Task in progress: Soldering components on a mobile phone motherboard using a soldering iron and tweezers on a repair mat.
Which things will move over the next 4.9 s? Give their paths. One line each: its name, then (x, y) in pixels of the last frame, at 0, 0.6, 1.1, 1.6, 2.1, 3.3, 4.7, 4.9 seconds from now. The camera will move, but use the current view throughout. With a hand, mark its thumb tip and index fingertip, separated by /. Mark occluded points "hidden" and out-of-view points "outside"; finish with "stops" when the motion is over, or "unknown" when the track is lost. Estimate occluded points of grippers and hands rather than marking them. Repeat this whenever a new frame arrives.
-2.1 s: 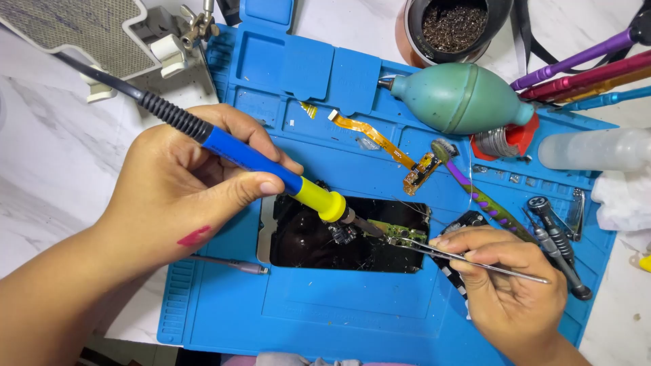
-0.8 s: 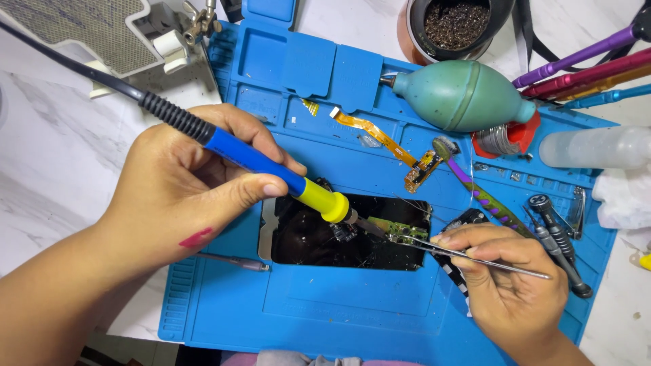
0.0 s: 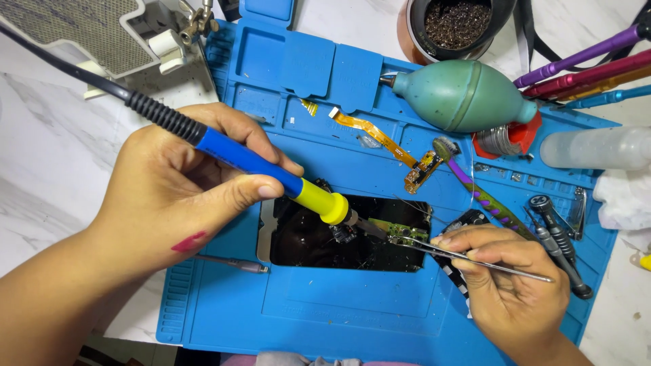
blue and yellow soldering iron: (260, 167) (261, 166) (267, 170) (270, 170) (261, 166) (265, 175) (275, 161) (274, 162)
left hand: (281, 189)/(273, 161) (281, 189)/(273, 161) (287, 191)/(279, 163) (289, 189)/(281, 165) (282, 186)/(274, 159) (286, 197)/(278, 173) (295, 185)/(273, 157) (292, 186)/(274, 152)

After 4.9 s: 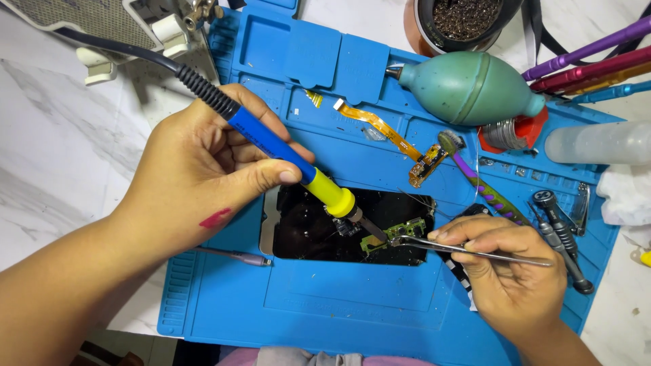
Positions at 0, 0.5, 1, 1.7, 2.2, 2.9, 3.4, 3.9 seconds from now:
left hand: (297, 176)/(279, 141) (299, 177)/(272, 148) (294, 158)/(267, 136) (291, 163)/(267, 137) (293, 165)/(270, 140) (292, 171)/(273, 138) (304, 175)/(276, 143) (303, 174)/(288, 141)

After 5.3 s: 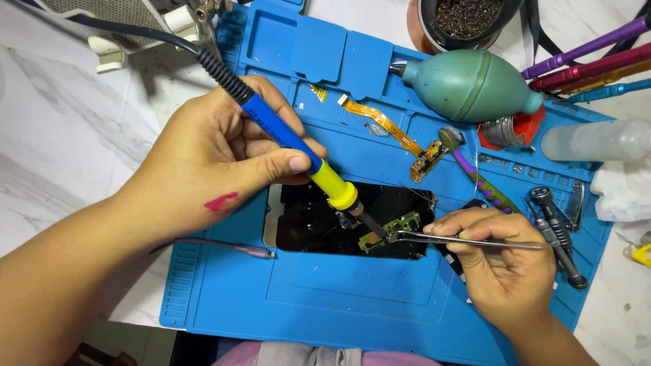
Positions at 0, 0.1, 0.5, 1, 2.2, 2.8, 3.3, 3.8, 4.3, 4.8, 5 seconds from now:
blue and yellow soldering iron: (288, 141) (287, 141) (284, 150) (280, 151) (280, 147) (284, 139) (282, 140) (282, 139) (273, 133) stops
metal tweezers: (468, 241) (468, 241) (468, 241) (469, 239) (470, 240) (469, 234) (468, 228) (465, 221) (465, 220) stops
left hand: (306, 164)/(293, 135) (307, 166)/(293, 136) (314, 162)/(265, 155) (309, 161)/(274, 156) (316, 162)/(270, 156) (307, 164)/(289, 132) (300, 163)/(285, 136) (302, 162)/(284, 134) (296, 157)/(276, 128) (299, 160)/(280, 131) (303, 158)/(280, 133)
right hand: (456, 243)/(469, 237) (455, 242)/(470, 236) (455, 245)/(469, 236) (457, 242)/(470, 234) (457, 242)/(471, 235) (461, 235)/(471, 231) (459, 230)/(473, 225) (458, 223)/(470, 218) (459, 223)/(471, 217) stops

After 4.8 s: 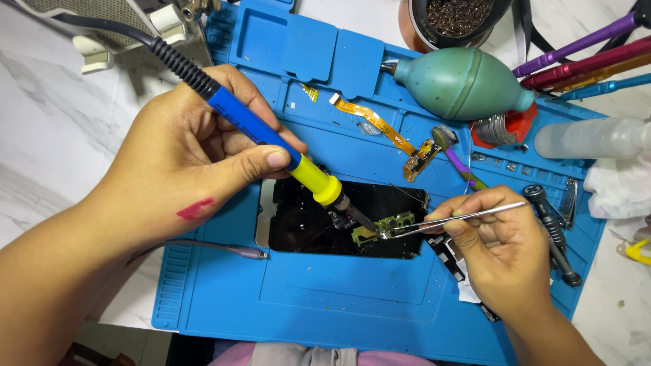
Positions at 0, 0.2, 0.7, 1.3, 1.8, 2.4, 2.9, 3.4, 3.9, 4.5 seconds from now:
metal tweezers: (456, 218) (454, 215) (454, 207) (456, 215) (459, 257) (455, 218) (458, 211) (460, 210) (459, 211) (406, 258)
left hand: (286, 160)/(266, 131) (290, 159)/(266, 133) (290, 160)/(269, 135) (290, 159)/(270, 137) (293, 163)/(273, 141) (293, 164)/(269, 139) (293, 164)/(273, 139) (295, 163)/(275, 141) (293, 161)/(270, 139) (289, 162)/(265, 136)
right hand: (450, 222)/(464, 214) (449, 220)/(464, 212) (447, 209)/(455, 200) (452, 224)/(462, 212) (439, 261)/(455, 248) (445, 221)/(458, 216) (447, 217)/(458, 207) (452, 215)/(463, 208) (450, 216)/(459, 209) (429, 276)/(413, 263)

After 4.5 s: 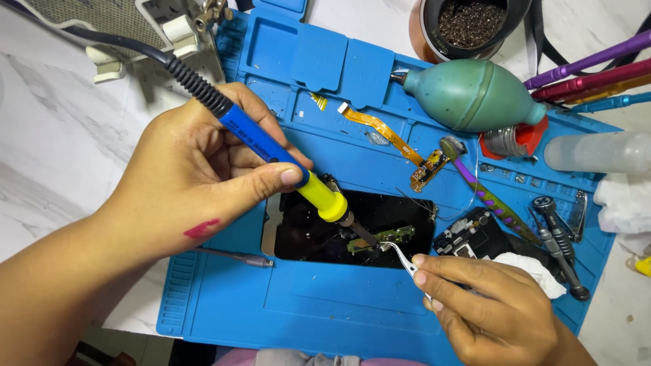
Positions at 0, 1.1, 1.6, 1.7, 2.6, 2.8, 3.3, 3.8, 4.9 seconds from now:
blue and yellow soldering iron: (273, 151) (267, 152) (264, 149) (266, 148) (261, 146) (259, 147) (246, 151) (243, 144) (242, 192)
metal tweezers: (413, 270) (412, 271) (404, 278) (404, 277) (405, 274) (419, 261) (448, 294) stops
small green circuit board: (381, 240) (377, 244) (376, 246) (376, 246) (369, 244) (372, 237) (366, 236) (367, 236) (363, 240)
left hand: (299, 176)/(276, 150) (296, 174)/(272, 147) (294, 171)/(271, 141) (294, 171)/(271, 141) (291, 167)/(271, 142) (294, 174)/(265, 146) (289, 179)/(245, 148) (284, 169)/(246, 141) (287, 224)/(250, 177)
right hand: (436, 289)/(420, 277) (430, 293)/(424, 275) (428, 325)/(409, 290) (426, 322)/(407, 291) (432, 310)/(411, 284) (450, 287)/(434, 259) (434, 294)/(447, 286) (427, 297)/(442, 287) (430, 297)/(445, 288)

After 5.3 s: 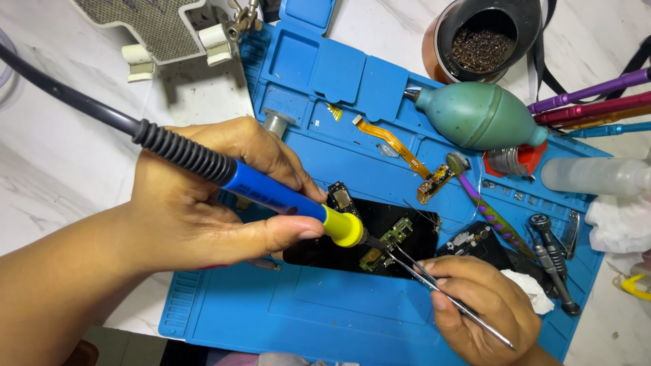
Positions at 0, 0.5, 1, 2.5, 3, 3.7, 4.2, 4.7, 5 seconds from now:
blue and yellow soldering iron: (285, 200) (288, 203) (287, 201) (288, 208) (296, 213) (296, 207) (297, 207) (302, 197) (305, 196)
metal tweezers: (452, 299) (462, 294) (472, 301) (448, 305) (459, 292) (468, 271) (472, 273) (476, 261) (478, 253)
small green circuit board: (387, 245) (388, 250) (386, 249) (378, 260) (381, 258) (389, 257) (389, 254) (392, 253) (399, 253)
left hand: (316, 236)/(291, 188) (316, 238)/(295, 191) (318, 238)/(293, 191) (319, 246)/(298, 199) (321, 254)/(307, 206) (329, 241)/(315, 199) (325, 244)/(308, 198) (332, 227)/(316, 199) (336, 225)/(316, 196)
right hand: (438, 295)/(440, 283) (444, 290)/(438, 283) (456, 298)/(454, 287) (428, 298)/(433, 296) (440, 288)/(455, 288) (458, 269)/(470, 266) (461, 268)/(474, 267) (462, 256)/(472, 257) (466, 248)/(476, 248)

